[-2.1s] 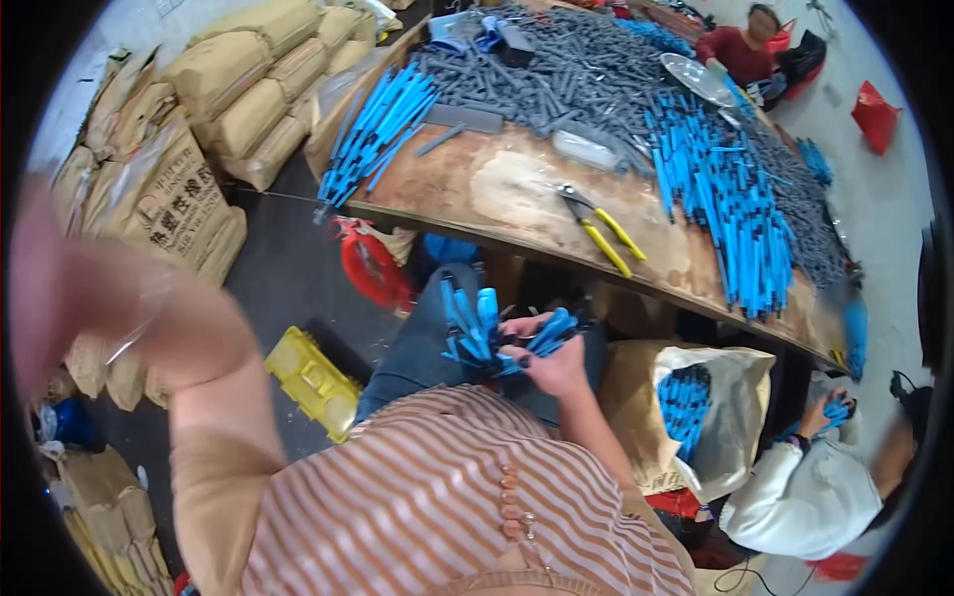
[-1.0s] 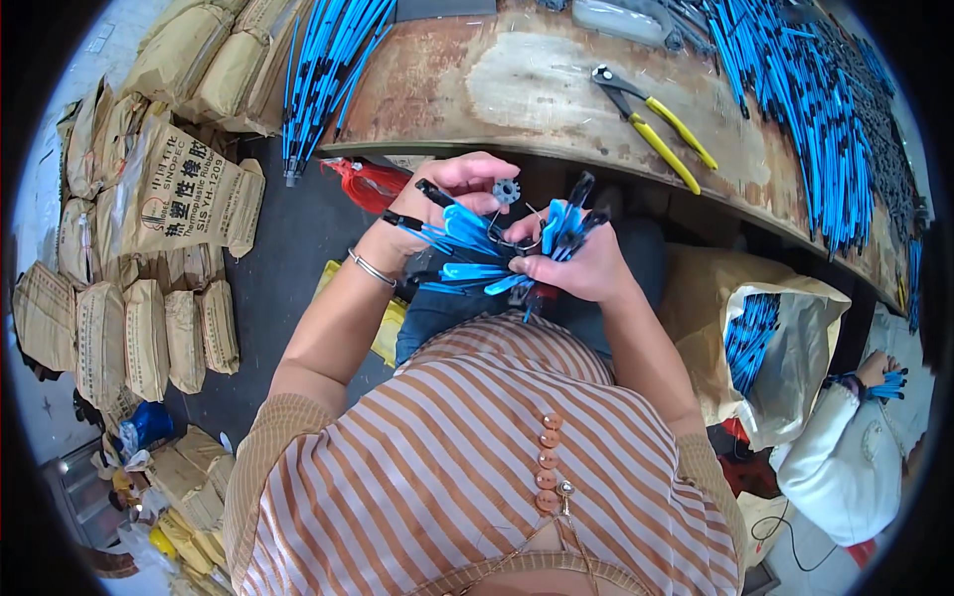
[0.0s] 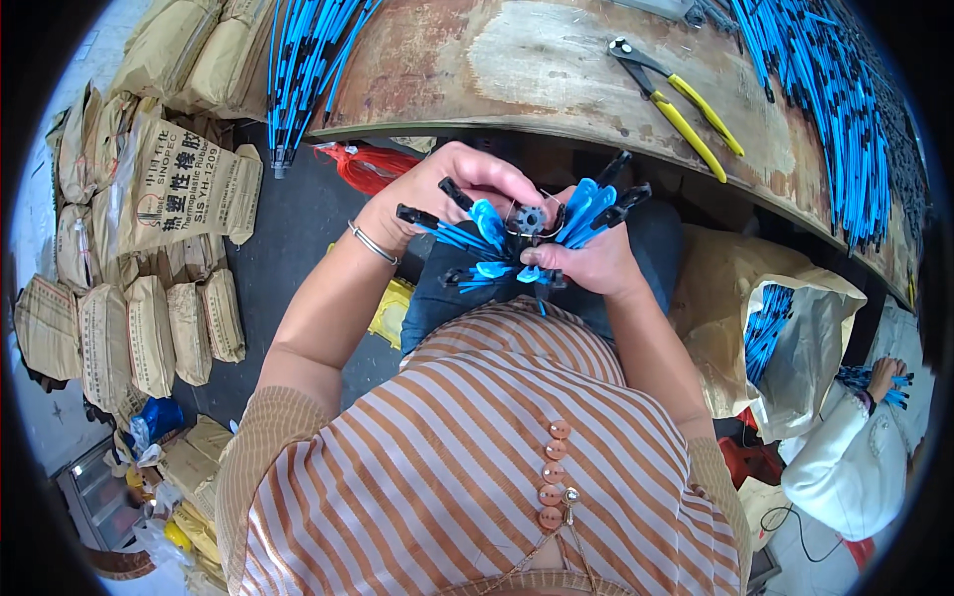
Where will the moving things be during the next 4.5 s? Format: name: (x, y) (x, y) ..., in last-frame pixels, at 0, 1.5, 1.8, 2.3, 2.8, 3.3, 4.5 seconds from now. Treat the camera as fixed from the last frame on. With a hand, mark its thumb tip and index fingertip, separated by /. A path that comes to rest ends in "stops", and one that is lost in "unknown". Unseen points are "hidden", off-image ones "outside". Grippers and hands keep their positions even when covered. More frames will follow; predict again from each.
bundle of blue umbrella ribs: (522, 241) (550, 223) (554, 217) (577, 266) (583, 274) (579, 280) (560, 254)
grey plastic umbrella runner: (526, 219) (560, 198) (559, 195) (572, 242) (583, 254) (581, 259) (572, 241)
left hand: (466, 240)/(537, 197) (491, 165)/(569, 185) (553, 227)/(559, 180) (567, 270)/(579, 229) (575, 278)/(586, 241) (577, 282)/(593, 241) (535, 217)/(546, 158)
right hand: (525, 267)/(545, 229) (549, 238)/(572, 214) (545, 235)/(566, 208) (624, 262)/(602, 240) (602, 284)/(606, 259) (585, 283)/(599, 251) (560, 286)/(554, 221)

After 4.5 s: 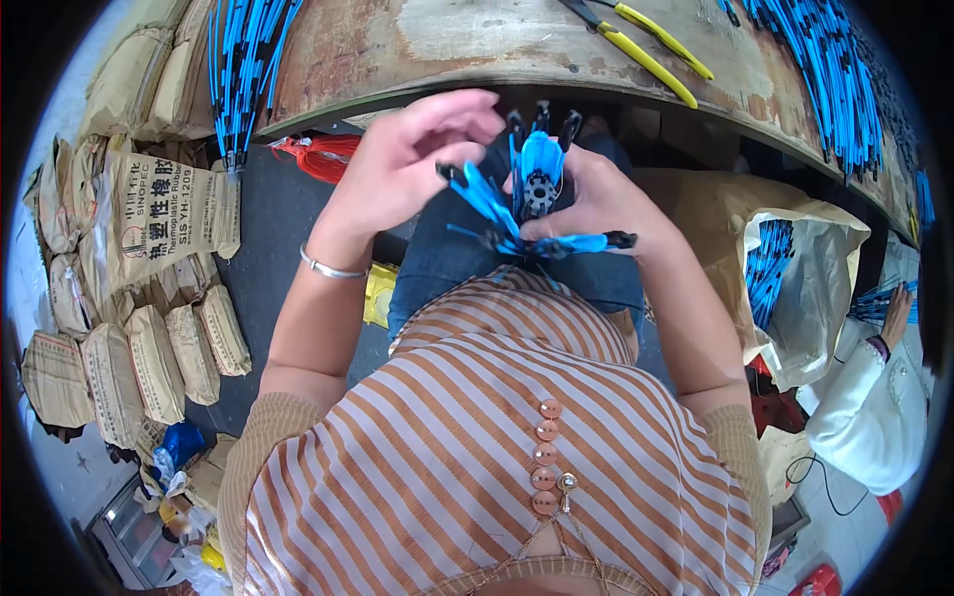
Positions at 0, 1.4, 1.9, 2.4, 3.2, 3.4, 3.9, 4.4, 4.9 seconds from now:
bundle of blue umbrella ribs: (525, 206) (517, 200) (532, 177) (536, 193) (508, 115) (498, 154) (488, 182) (518, 205) (524, 201)
grey plastic umbrella runner: (538, 191) (516, 202) (528, 173) (527, 194) hidden hidden hidden hidden hidden
yellow-handled pliers: (638, 39) (638, 39) (638, 39) (638, 39) (638, 39) (638, 39) (638, 39) (638, 39) (592, 20)
left hand: (479, 166)/(487, 105) (526, 225)/(513, 182) (548, 202)/(531, 157) (541, 207)/(526, 171) (538, 204)/(533, 158) (505, 197)/(496, 132) (501, 201)/(507, 146) (520, 205)/(531, 164) (523, 210)/(533, 173)
right hand: (530, 239)/(513, 172) (533, 230)/(533, 200) (543, 202)/(548, 185) (549, 215)/(545, 180) (735, 567)/outside unknown

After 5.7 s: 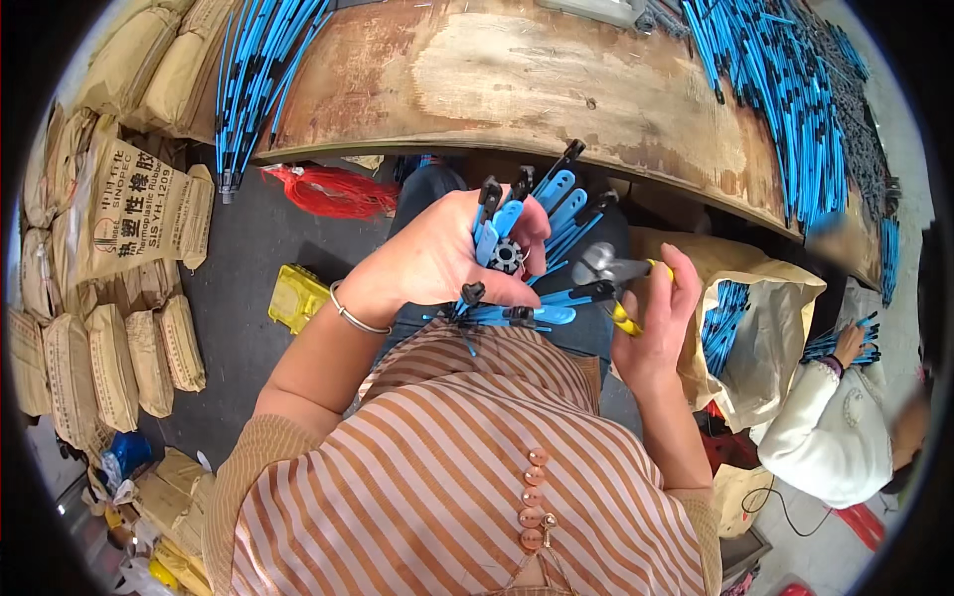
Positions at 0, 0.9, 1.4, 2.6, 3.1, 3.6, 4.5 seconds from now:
bundle of blue umbrella ribs: (525, 253) (506, 252) (513, 254) (501, 247) (503, 251) (489, 251) (476, 254)
grey plastic umbrella runner: (505, 255) (486, 250) (496, 251) (484, 252) hidden hidden (457, 261)
yellow-handled pliers: (620, 283) (599, 274) (579, 285) (575, 310) (577, 349) (588, 317) (541, 299)
left hand: (530, 310)/(537, 244) (515, 303)/(526, 240) (527, 295)/(525, 234) (496, 314)/(518, 257) (502, 284)/(523, 256) (492, 289)/(510, 250) (486, 310)/(484, 260)
right hand: (638, 299)/(658, 253) (628, 282)/(611, 260) (585, 301)/(588, 282) (587, 382)/(565, 323) (552, 354)/(526, 318) (594, 335)/(596, 282) (596, 332)/(568, 250)

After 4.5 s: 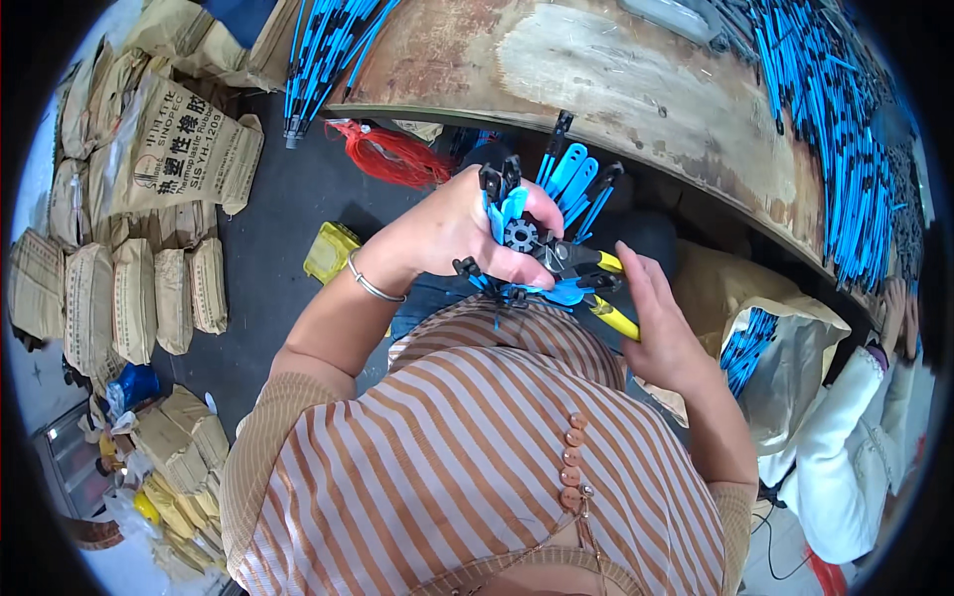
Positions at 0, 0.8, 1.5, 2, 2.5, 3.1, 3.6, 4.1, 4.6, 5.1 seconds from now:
bundle of blue umbrella ribs: (540, 231) (543, 228) (540, 241) (550, 226) (544, 230) (554, 197) (718, 168) (680, 159) outside outside
grey plastic umbrella runner: (520, 235) (522, 232) (517, 242) (532, 228) (528, 217) (536, 180) hidden hidden hidden hidden
yellow-handled pliers: (596, 283) (592, 294) (612, 302) (618, 296) (714, 128) (714, 120) stops
left hand: (542, 286)/(546, 239) (545, 282)/(549, 240) (540, 297)/(546, 247) (556, 280)/(557, 237) (547, 254)/(555, 202) (585, 224)/(577, 152) (754, 201)/(689, 42) (628, 228)/(610, 100) (402, 10)/outside outside
right hand: (634, 328)/(622, 243) (609, 324)/(603, 272) (634, 342)/(621, 314) (636, 340)/(628, 311) (714, 164)/(742, 136) (598, 316)/(614, 173) (624, 268)/(649, 204) (568, 232)/(597, 162) (504, 117)/(516, 66) (794, 144)/(796, 141)

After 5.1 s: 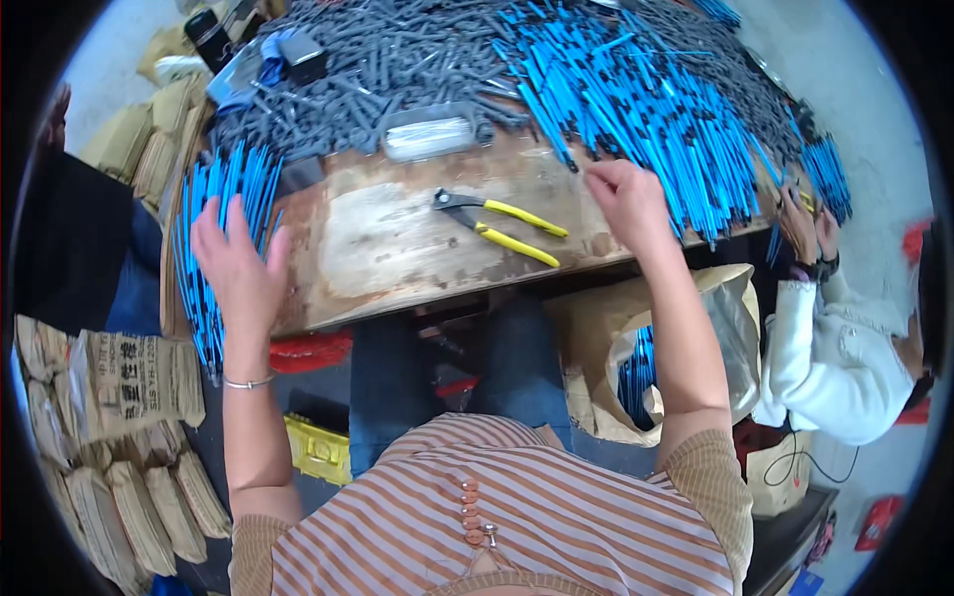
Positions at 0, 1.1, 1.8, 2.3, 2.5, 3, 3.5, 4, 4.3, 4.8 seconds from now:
loose bunch of blue umbrella ribs: hidden (508, 154) (457, 216) (468, 223) (492, 229) (456, 268) (430, 277) (419, 275) (445, 242) (451, 236)
left hand: (285, 233)/(242, 199) (393, 115)/(412, 108) (458, 183)/(465, 169) (427, 186)/(434, 178) (407, 179)/(421, 170) (442, 235)/(454, 215) (425, 267)/(432, 252) (390, 213)/(405, 201) (417, 199)/(430, 185) (430, 194)/(436, 187)
right hand: (584, 178)/(587, 171) (584, 206)/(572, 217) (525, 222)/(502, 210) (490, 230)/(481, 239) (502, 238)/(497, 246) (495, 286)/(494, 271) (644, 154)/(654, 156) (627, 157)/(627, 160) (511, 242)/(521, 245) (504, 246)/(511, 253)

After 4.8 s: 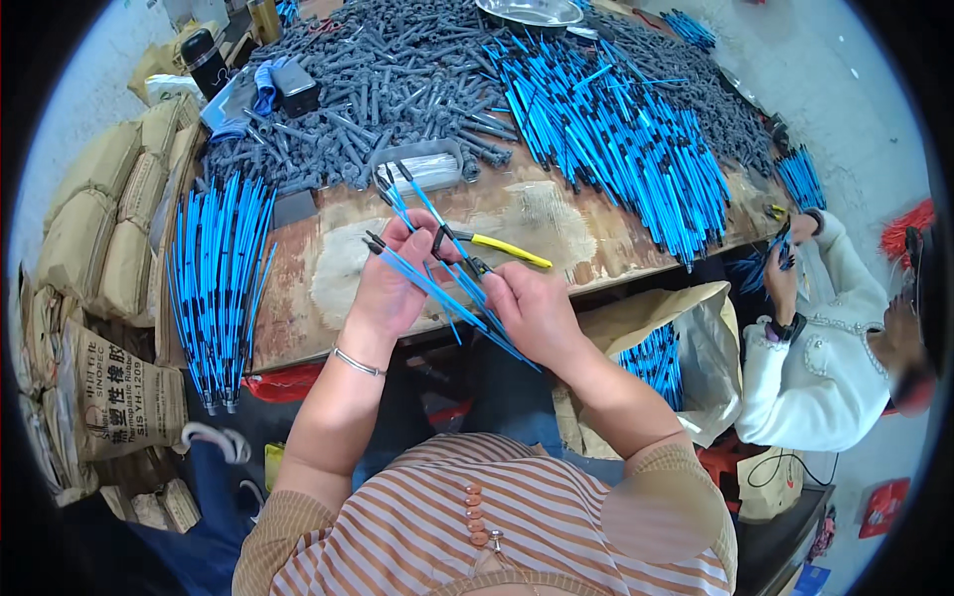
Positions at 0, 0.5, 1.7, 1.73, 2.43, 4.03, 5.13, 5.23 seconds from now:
loose bunch of blue umbrella ribs: (443, 268) (425, 276) (409, 297) (411, 297) (440, 298) (442, 316) (439, 297) (443, 298)
left hand: (423, 228)/(428, 222) (416, 255)/(419, 244) (375, 280)/(393, 259) (376, 274)/(395, 251) (428, 268)/(426, 248) (416, 310)/(423, 297) (397, 261)/(408, 246) (391, 256)/(407, 236)
right hand: (492, 277)/(498, 283) (488, 267)/(487, 263) (498, 256)/(502, 266) (470, 292)/(481, 296) (475, 319)/(488, 314) (649, 157)/(646, 154) (501, 311)/(498, 296) (504, 301)/(508, 287)

